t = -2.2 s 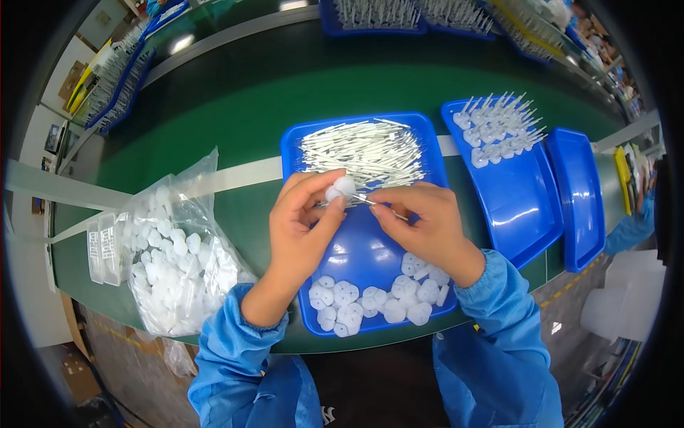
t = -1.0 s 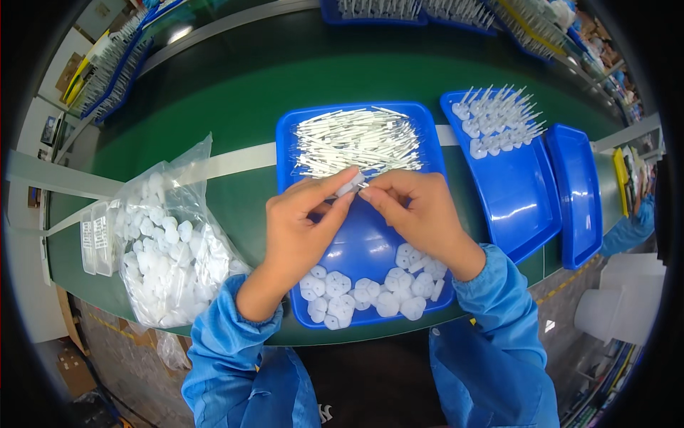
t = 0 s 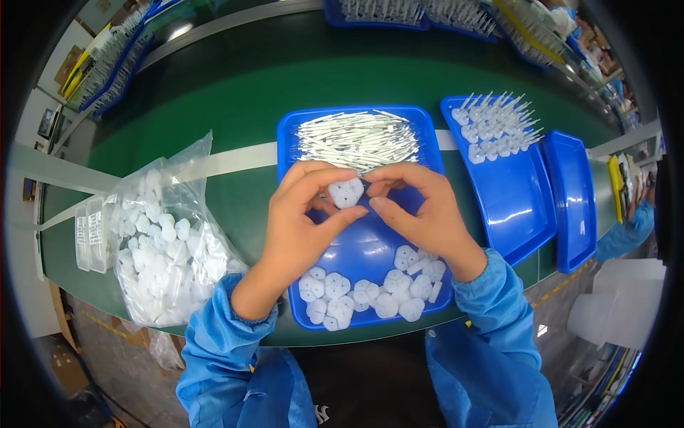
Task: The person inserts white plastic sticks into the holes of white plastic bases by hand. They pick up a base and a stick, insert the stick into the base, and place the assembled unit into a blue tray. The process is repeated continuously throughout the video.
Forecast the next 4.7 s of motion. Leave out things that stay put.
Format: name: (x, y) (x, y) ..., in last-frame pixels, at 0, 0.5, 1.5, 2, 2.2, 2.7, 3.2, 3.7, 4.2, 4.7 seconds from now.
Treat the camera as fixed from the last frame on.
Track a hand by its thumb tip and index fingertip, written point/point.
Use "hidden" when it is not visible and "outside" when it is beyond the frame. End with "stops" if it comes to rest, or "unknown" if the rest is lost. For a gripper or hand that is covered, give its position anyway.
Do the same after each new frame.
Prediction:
white plastic base: (345, 193) (365, 205) (345, 179) (335, 181) (335, 177) (350, 188) (349, 195) (357, 196) (361, 197) (365, 202)
thin white stick: hidden hidden (395, 181) (375, 204) (372, 200) hidden hidden hidden hidden hidden
left hand: (360, 211)/(355, 174) (369, 226)/(372, 183) (342, 192)/(344, 158) (337, 191)/(334, 164) (336, 191)/(336, 163) (346, 200)/(352, 172) (350, 207)/(350, 178) (357, 217)/(359, 175) (357, 217)/(366, 171) (358, 217)/(370, 177)
right hand: (370, 205)/(369, 182) (374, 200)/(377, 195) (392, 180)/(406, 171) (370, 209)/(367, 190) (370, 208)/(366, 188) (364, 204)/(368, 203) (365, 201)/(370, 195) (369, 203)/(369, 179) (373, 199)/(373, 187) (374, 201)/(375, 192)

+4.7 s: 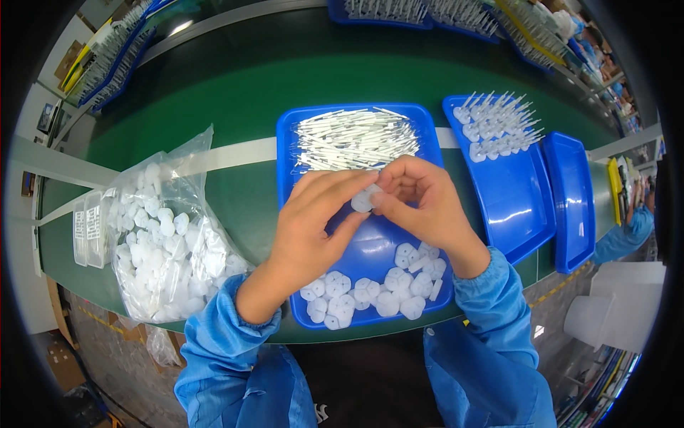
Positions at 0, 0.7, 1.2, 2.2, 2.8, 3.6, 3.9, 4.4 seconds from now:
white plastic base: (367, 198) (332, 171) (339, 184) (339, 177) (345, 180) (352, 191) (354, 185) (365, 200)
thin white stick: hidden (330, 207) (339, 213) (336, 214) (355, 210) (370, 222) (369, 212) hidden
thin white stick: hidden (350, 199) (357, 211) (354, 210) (366, 207) (373, 215) hidden hidden
thin white stick: hidden (396, 181) (390, 181) (379, 194) (381, 194) (391, 191) (395, 189) hidden
left hand: (358, 214)/(372, 173) (325, 187)/(331, 146) (331, 202)/(350, 157) (332, 193)/(338, 156) (337, 193)/(349, 162) (341, 209)/(351, 175) (357, 206)/(351, 169) (361, 212)/(366, 184)
right hand: (375, 197)/(376, 188) (415, 185)/(410, 179) (379, 190)/(380, 174) (375, 195)/(374, 187) (369, 195)/(372, 186) (365, 197)/(367, 190) (371, 191)/(373, 173) (367, 209)/(373, 182)

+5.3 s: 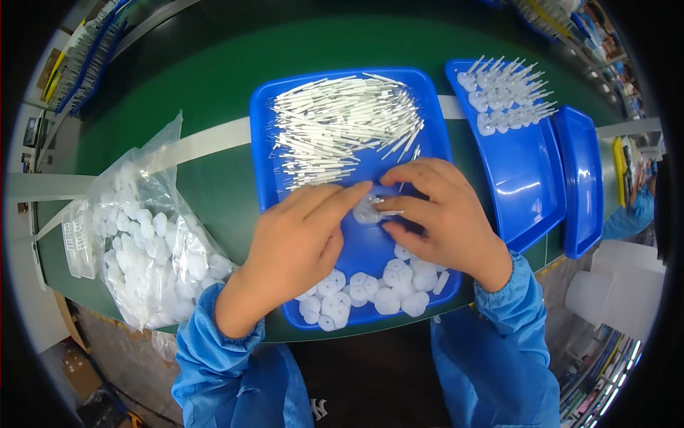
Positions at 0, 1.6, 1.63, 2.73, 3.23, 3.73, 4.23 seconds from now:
white plastic base: (368, 210) (539, 134) stops
white plastic base: hidden hidden hidden (318, 155) (321, 151) (338, 166) (342, 167)
left hand: (330, 218)/(368, 185) (326, 216)/(334, 210) (326, 217)/(334, 210) (313, 165)/(309, 132) (322, 169)/(324, 130) (333, 186)/(335, 148) (343, 193)/(342, 152)
right hand: (394, 223)/(391, 211) (431, 189)/(422, 181) (422, 185)/(412, 177) (358, 179)/(353, 157) (357, 177)/(354, 155) (357, 173)/(366, 169) (361, 176)/(367, 170)

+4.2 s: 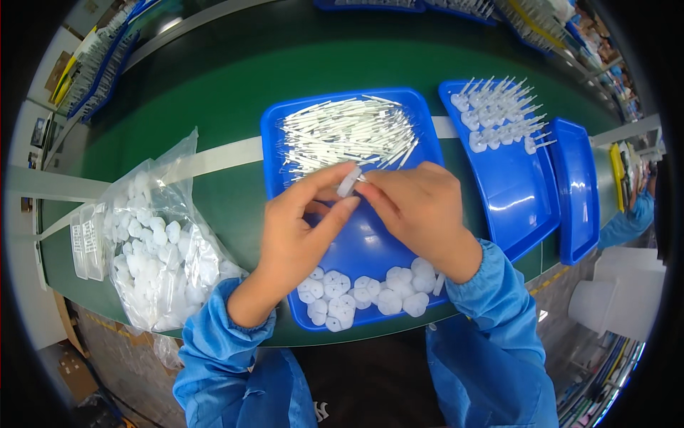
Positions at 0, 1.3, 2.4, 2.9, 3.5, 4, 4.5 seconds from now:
white plastic base: (348, 182) (351, 200) (338, 175) (348, 186) (348, 191) (349, 197) (354, 200)
thin white stick: hidden (365, 243) (361, 206) (367, 218) (371, 213) hidden hidden
left hand: (349, 205)/(348, 169) (353, 212)/(355, 190) (337, 189)/(341, 157) (341, 200)/(351, 169) (345, 209)/(350, 174) (355, 216)/(354, 174) (358, 208)/(361, 175)
right hand: (365, 190)/(370, 185) (418, 179)/(412, 170) (368, 198)/(368, 181) (365, 199)/(368, 196) (363, 197)/(369, 189) (366, 205)/(365, 177) (368, 206)/(371, 183)

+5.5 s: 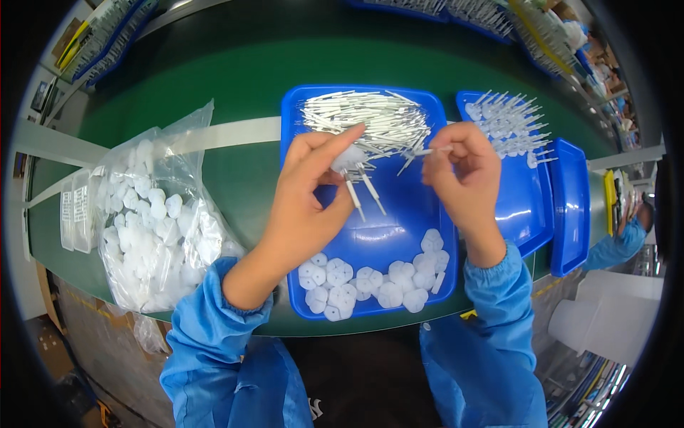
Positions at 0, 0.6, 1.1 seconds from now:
thin white stick: (355, 198) (343, 206) (358, 197)
thin white stick: (373, 193) (362, 205) (366, 196)
thin white stick: (427, 152) (392, 189) (395, 185)
left hand: (343, 187)/(359, 130) (346, 183)/(352, 142) (339, 179)/(352, 144)
right hand: (421, 163)/(424, 154) (390, 196)/(384, 177) (395, 189)/(388, 173)

